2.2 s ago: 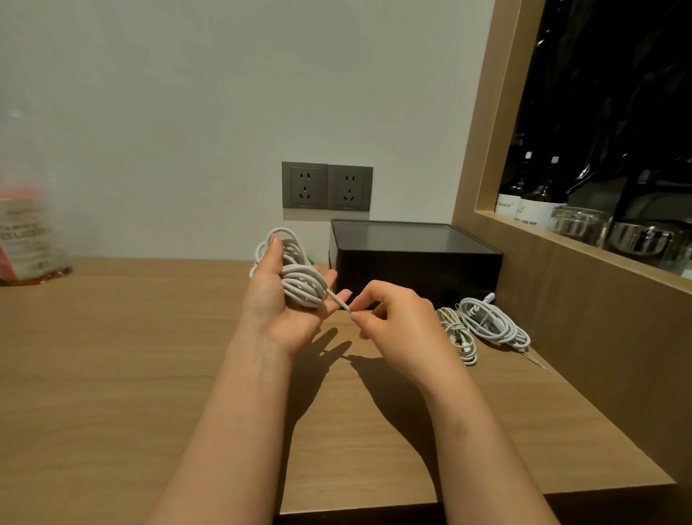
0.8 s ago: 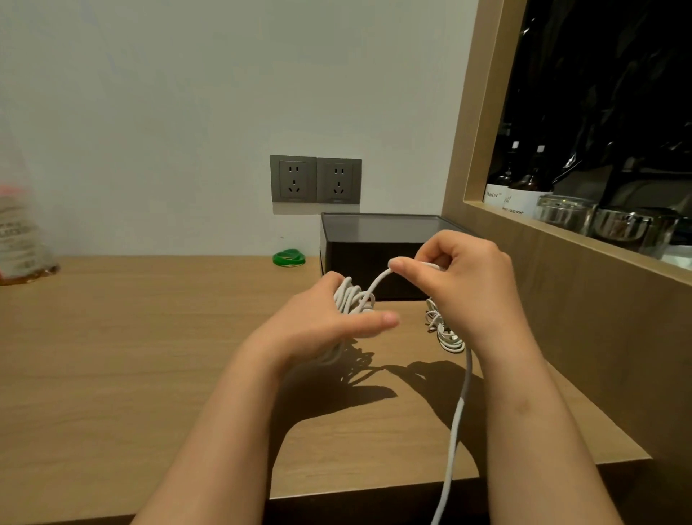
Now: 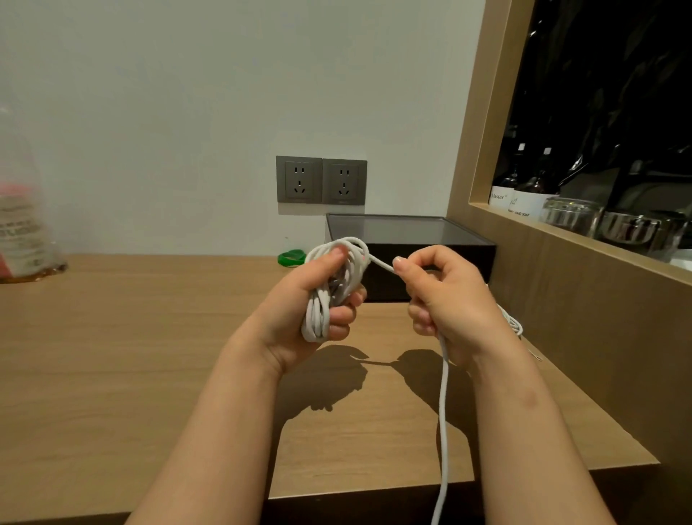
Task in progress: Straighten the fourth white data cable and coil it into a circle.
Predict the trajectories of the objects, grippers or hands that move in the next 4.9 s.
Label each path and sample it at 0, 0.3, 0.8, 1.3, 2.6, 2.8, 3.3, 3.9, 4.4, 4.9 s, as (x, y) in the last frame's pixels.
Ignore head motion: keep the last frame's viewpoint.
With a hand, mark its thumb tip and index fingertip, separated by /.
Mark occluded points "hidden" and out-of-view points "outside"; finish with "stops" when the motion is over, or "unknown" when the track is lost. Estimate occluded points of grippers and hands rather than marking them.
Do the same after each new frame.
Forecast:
long white data cable: (333, 287) (296, 279) (296, 285) (279, 280) (352, 304) (353, 311) (343, 294) (354, 307) (306, 275) (279, 270)
left hand: (350, 247)/(373, 271) (304, 251)/(324, 259) (291, 258)/(309, 265) (267, 259)/(286, 262) (363, 284)/(361, 296) (399, 289)/(384, 295) (370, 298)/(370, 283) (387, 311)/(398, 293) (311, 220)/(337, 246) (258, 234)/(286, 241)
right hand: (394, 258)/(397, 268) (373, 287)/(365, 293) (357, 307)/(356, 306) (337, 338)/(317, 316) (397, 244)/(404, 246) (399, 245)/(413, 250) (368, 282)/(379, 256) (383, 263)/(389, 270) (383, 271)/(381, 278) (363, 297)/(355, 296)

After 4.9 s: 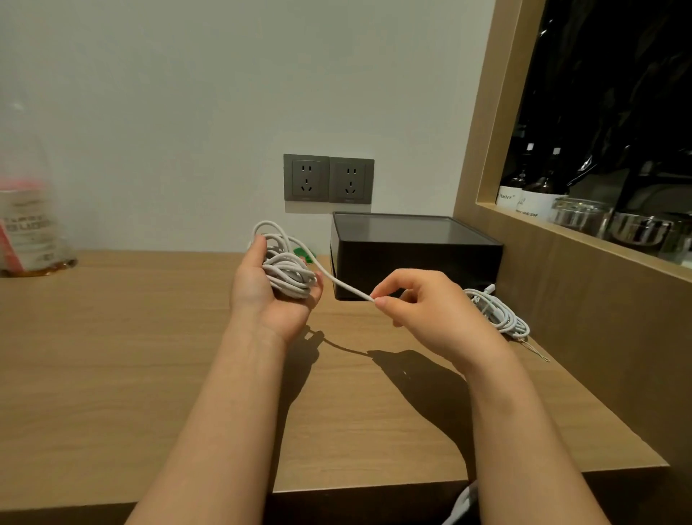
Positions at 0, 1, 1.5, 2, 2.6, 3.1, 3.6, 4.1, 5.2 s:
long white data cable: (288, 267) (246, 231) (335, 276) (360, 288) (364, 294) (380, 313) (358, 297) (295, 270) (242, 233)
left hand: (267, 231)/(294, 239) (254, 218)/(229, 223) (354, 276)/(340, 268) (406, 303)/(383, 283) (392, 299)/(391, 279) (409, 339)/(415, 308) (406, 277)/(402, 285) (283, 230)/(306, 248) (261, 227)/(225, 226)
right hand: (371, 295)/(363, 294) (368, 323)/(368, 337) (380, 273)/(379, 280) (386, 257)/(409, 266) (384, 252)/(396, 261) (415, 233)/(395, 260) (397, 243)/(392, 267) (384, 291)/(377, 290) (368, 337)/(367, 350)

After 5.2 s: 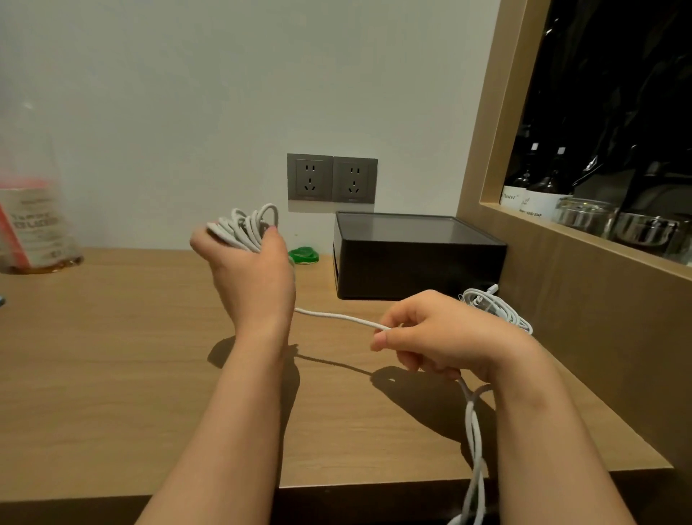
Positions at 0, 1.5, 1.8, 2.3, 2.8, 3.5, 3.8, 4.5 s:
long white data cable: (245, 231) (317, 335) (311, 309) (285, 265) (262, 255) (224, 227) (245, 229) (341, 307)
left hand: (264, 225)/(229, 224) (349, 353)/(351, 334) (329, 271)/(348, 293) (282, 235)/(310, 241) (250, 230)/(270, 229) (238, 212)/(203, 229) (261, 222)/(217, 227) (388, 280)/(368, 281)
right hand: (370, 336)/(368, 348) (362, 301)/(366, 303) (369, 303)/(362, 311) (408, 288)/(392, 299) (350, 323)/(350, 328) (332, 347)/(332, 356) (346, 342)/(344, 350) (381, 272)/(370, 270)

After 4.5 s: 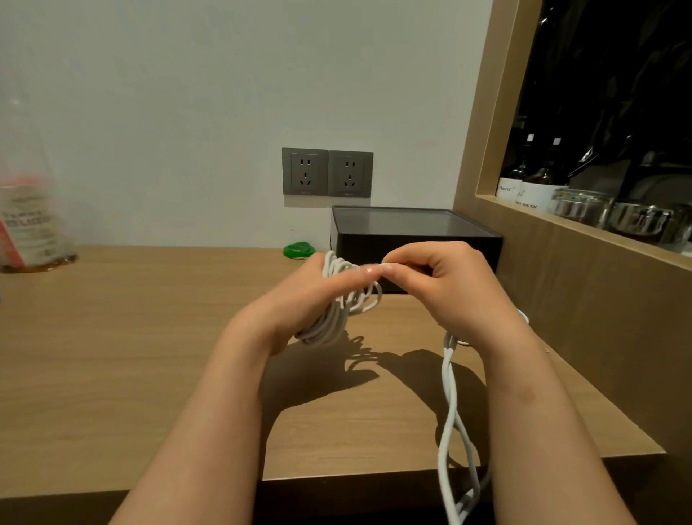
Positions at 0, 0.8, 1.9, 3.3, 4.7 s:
long white data cable: (337, 300) (330, 308) (378, 314) (327, 336) (366, 282)
left hand: (384, 272)/(364, 275) (341, 296)/(347, 292) (405, 303)/(432, 286) (340, 321)/(353, 318) (375, 265)/(384, 263)
right hand: (377, 264)/(365, 263) (444, 311)/(461, 372) (564, 522)/outside (470, 343)/(477, 307) (529, 263)/(507, 245)

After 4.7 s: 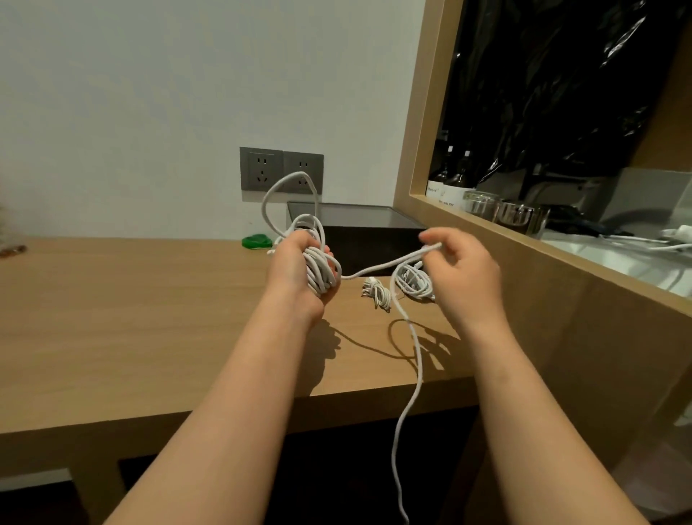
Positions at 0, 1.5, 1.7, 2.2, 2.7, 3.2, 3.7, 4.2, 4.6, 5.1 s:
long white data cable: (316, 259) (317, 248) (307, 249) (258, 223) (305, 262) (349, 299) (293, 240) (269, 245) (251, 210) (326, 250)
left hand: (322, 246)/(329, 244) (321, 236)/(333, 224) (308, 234)/(323, 225) (267, 221)/(253, 212) (309, 273)/(295, 257) (385, 289)/(379, 294) (298, 208)/(312, 214) (257, 225)/(273, 219) (258, 212)/(236, 210) (345, 252)/(340, 248)
right hand: (430, 242)/(416, 229) (356, 251)/(353, 249) (343, 265)/(332, 257) (321, 294)/(313, 299) (356, 243)/(353, 248) (400, 223)/(413, 231) (387, 228)/(385, 233) (328, 282)/(327, 287) (316, 300)/(315, 308) (371, 216)/(373, 219)

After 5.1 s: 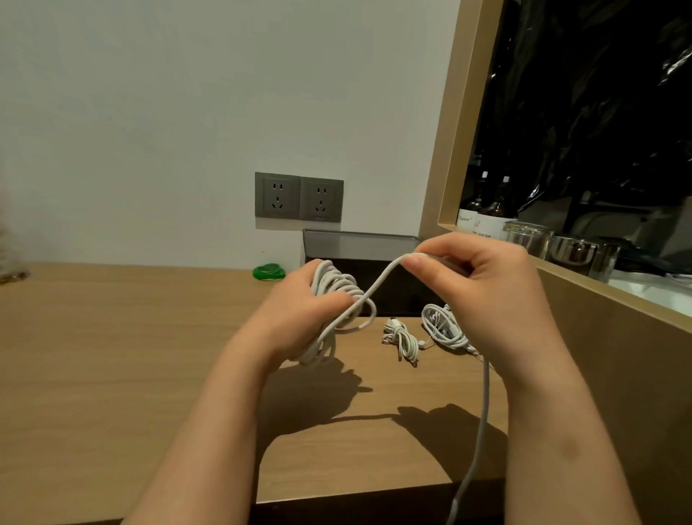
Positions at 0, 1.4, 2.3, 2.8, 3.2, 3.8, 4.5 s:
long white data cable: (338, 294) (286, 284) (300, 327) (335, 352) (334, 322) (280, 287) (313, 321)
left hand: (363, 296)/(357, 289) (280, 257)/(304, 254) (316, 333)/(305, 308) (358, 378)/(350, 340) (347, 299)/(367, 303) (270, 263)/(286, 258) (325, 331)/(307, 306)
right hand: (398, 255)/(400, 259) (347, 322)/(348, 327) (364, 304)/(368, 317) (372, 295)/(386, 305) (381, 282)/(385, 293) (347, 335)/(337, 347) (376, 315)/(370, 323)

